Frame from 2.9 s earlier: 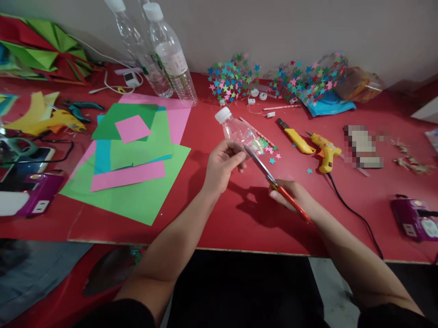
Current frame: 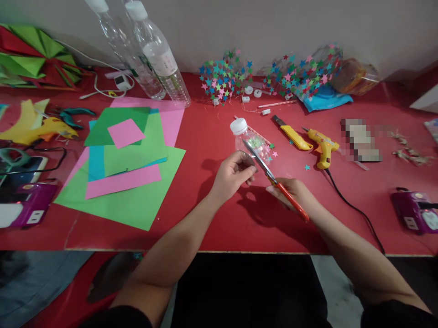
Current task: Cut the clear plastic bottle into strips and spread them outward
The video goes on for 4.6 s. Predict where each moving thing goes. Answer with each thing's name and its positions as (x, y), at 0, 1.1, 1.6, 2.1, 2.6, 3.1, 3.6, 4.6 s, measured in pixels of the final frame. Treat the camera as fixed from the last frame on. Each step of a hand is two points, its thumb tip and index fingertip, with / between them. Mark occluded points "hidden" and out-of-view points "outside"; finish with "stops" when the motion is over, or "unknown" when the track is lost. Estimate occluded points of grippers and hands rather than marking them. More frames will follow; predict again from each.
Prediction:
clear plastic bottle top with white cap: (249, 146) (250, 149) (228, 132) (228, 132) (226, 133) (230, 134) (233, 136) (244, 147)
left hand: (257, 168)/(251, 167) (258, 168)/(253, 167) (239, 153)/(231, 149) (240, 153)/(233, 149) (241, 152)/(230, 147) (237, 147)/(234, 150) (241, 149)/(237, 152) (254, 161)/(249, 164)

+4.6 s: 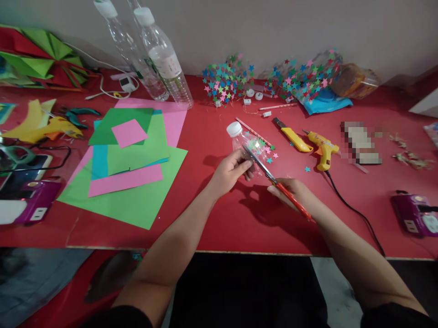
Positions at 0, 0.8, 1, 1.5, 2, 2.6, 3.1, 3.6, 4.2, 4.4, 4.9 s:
clear plastic bottle top with white cap: (245, 148) (249, 152) (249, 152) (249, 151) (231, 131) (229, 133) (229, 134) (231, 135) (236, 137) stops
left hand: (255, 162)/(250, 164) (260, 167)/(255, 169) (260, 167)/(256, 169) (261, 170)/(255, 168) (240, 150)/(232, 149) (238, 148)/(231, 147) (239, 149)/(232, 148) (236, 146)/(236, 153) (238, 148)/(238, 158) (239, 148)/(239, 158) (240, 149)/(241, 159)

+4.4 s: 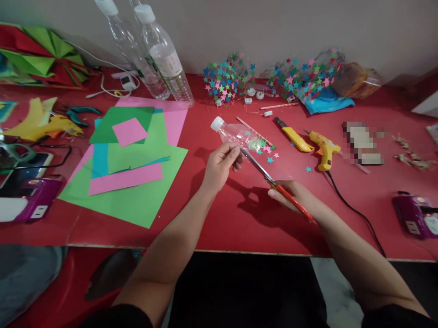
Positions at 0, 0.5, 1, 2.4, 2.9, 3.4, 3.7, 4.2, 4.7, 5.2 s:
clear plastic bottle top with white cap: (235, 136) (238, 137) (237, 138) (225, 153) (220, 148) stops
left hand: (239, 148)/(239, 158) (240, 149)/(241, 159) (240, 149)/(242, 159) (228, 151)/(225, 134) (234, 148)/(218, 131) (233, 147)/(216, 127) (234, 149)/(217, 129) (232, 149)/(216, 128) (235, 153)/(221, 133) (235, 151)/(219, 132)
right hand: (265, 195)/(280, 200) (264, 195)/(281, 198) (263, 193)/(282, 197) (263, 199)/(275, 205) (262, 204)/(274, 207) (260, 202)/(274, 208) (261, 205)/(276, 208) (259, 202)/(277, 206) (263, 204)/(277, 206) (257, 201)/(273, 206)

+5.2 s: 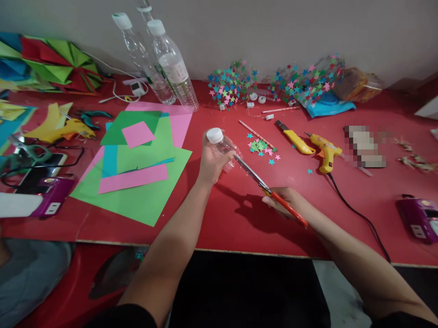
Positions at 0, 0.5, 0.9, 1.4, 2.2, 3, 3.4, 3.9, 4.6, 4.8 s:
clear plastic bottle top with white cap: (223, 150) (226, 151) (228, 153) (228, 154) (233, 156) (234, 157) stops
left hand: (237, 152)/(222, 134) (240, 155)/(225, 132) (243, 156)/(227, 134) (243, 155)/(226, 131) (248, 159)/(231, 132) (249, 160)/(234, 135) (249, 160)/(234, 135) (248, 160)/(233, 134) (243, 164)/(236, 142) (244, 165)/(236, 142)
right hand: (258, 201)/(275, 207) (261, 203)/(274, 208) (260, 201)/(274, 207) (259, 200)/(273, 207) (259, 199)/(272, 206) (260, 199)/(274, 207) (260, 199)/(273, 206) (262, 200)/(273, 208) (267, 195)/(274, 211) (268, 197)/(271, 211)

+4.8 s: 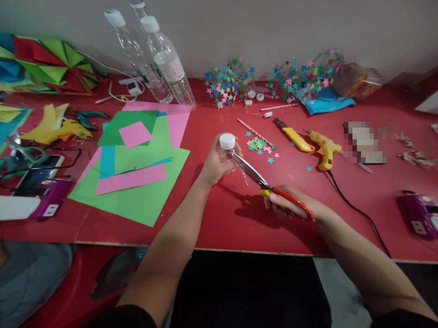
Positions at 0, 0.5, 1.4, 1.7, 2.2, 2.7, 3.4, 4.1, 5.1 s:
clear plastic bottle top with white cap: (232, 159) (232, 157) (233, 157) (233, 158) (233, 158) (232, 156) (252, 175) (256, 179) (252, 174)
scissors with red and yellow handles: (268, 189) (266, 189) (267, 189) (266, 189) (267, 189) (269, 185) (286, 175) (285, 184) (286, 179)
left hand: (242, 164)/(234, 141) (244, 160)/(232, 140) (248, 159)/(234, 140) (248, 159)/(234, 141) (248, 159)/(235, 139) (244, 154)/(228, 135) (270, 186)/(258, 158) (270, 190)/(263, 161) (252, 168)/(252, 151)
right hand: (267, 195)/(271, 209) (260, 195)/(269, 210) (257, 198)/(274, 208) (258, 198)/(272, 207) (256, 199)/(272, 208) (260, 197)/(273, 204) (268, 188)/(274, 188) (269, 198)/(275, 199) (270, 189)/(276, 194)

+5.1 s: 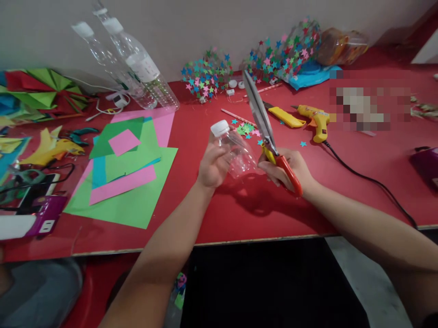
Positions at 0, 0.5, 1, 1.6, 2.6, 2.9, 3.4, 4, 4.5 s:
clear plastic bottle top with white cap: (234, 151) (214, 138) (192, 113) (184, 107) (196, 108) (209, 112) (218, 114) (261, 125) (250, 137)
scissors with red and yellow handles: (272, 151) (278, 133) (249, 166) (244, 168) (242, 169) (241, 168) (222, 150) (210, 144) (210, 144)
left hand: (231, 143)/(231, 128) (197, 122)/(202, 121) (179, 125)/(180, 124) (189, 124)/(191, 118) (197, 126)/(203, 127) (205, 126)/(211, 129) (209, 129)/(213, 129) (246, 140)/(247, 136) (245, 159)/(244, 145)
right hand: (257, 165)/(266, 171) (266, 143)/(271, 154) (257, 174)/(262, 173) (251, 175)/(250, 170) (257, 179)/(248, 175) (255, 175)/(252, 172) (223, 149)/(225, 144) (248, 141)/(251, 135) (239, 154)/(243, 141)

